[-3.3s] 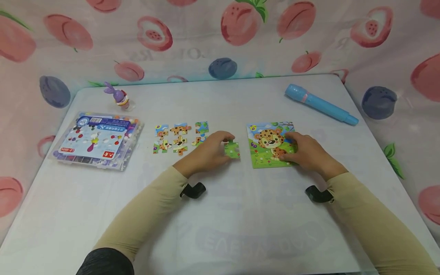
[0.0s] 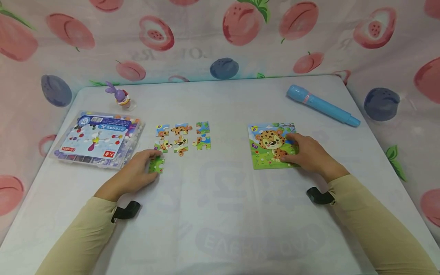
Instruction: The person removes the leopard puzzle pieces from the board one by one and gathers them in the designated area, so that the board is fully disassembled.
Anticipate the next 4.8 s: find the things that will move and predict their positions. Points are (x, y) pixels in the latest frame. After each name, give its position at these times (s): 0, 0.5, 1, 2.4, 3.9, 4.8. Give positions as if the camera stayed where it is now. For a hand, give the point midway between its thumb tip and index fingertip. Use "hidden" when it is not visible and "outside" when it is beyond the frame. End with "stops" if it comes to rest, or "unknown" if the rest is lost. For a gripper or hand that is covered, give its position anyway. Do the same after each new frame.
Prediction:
leopard body puzzle piece: (279, 157) (279, 157) (279, 157) (279, 157) (278, 155) (251, 151)
left hand: (161, 163) (161, 163) (185, 154) (270, 155) (272, 153) (244, 148)

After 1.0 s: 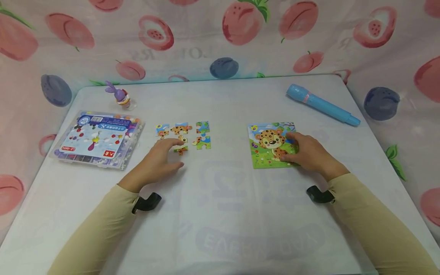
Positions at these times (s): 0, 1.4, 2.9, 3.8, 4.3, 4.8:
leopard body puzzle piece: (278, 156) (278, 156) (278, 155) (251, 150) (225, 152) (202, 153)
left hand: (184, 154) (270, 154) (272, 153) (244, 147) (218, 149) (195, 150)

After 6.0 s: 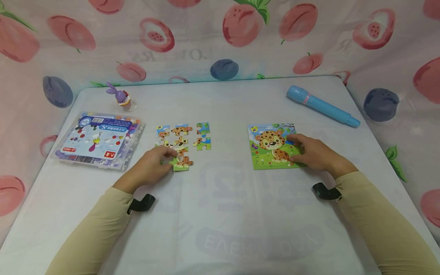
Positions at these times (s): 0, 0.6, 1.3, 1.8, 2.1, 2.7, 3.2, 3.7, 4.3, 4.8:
left hand: (176, 160) (178, 161) (182, 163) (186, 158) (198, 156) (228, 156) (249, 153) (272, 151) (286, 155) (290, 155)
right hand: (288, 147) (288, 147) (288, 147) (288, 147) (288, 147) (289, 150) (293, 151) stops

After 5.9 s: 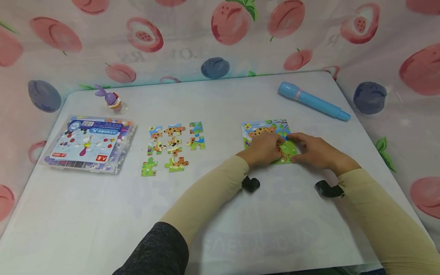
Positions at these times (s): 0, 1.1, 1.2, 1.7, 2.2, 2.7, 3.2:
green corner puzzle piece: (288, 150) (263, 147) (258, 146) (239, 146) (217, 151) (202, 155) (202, 161)
left hand: (284, 148) (262, 145) (257, 145) (235, 146) (214, 150) (199, 155) (200, 160)

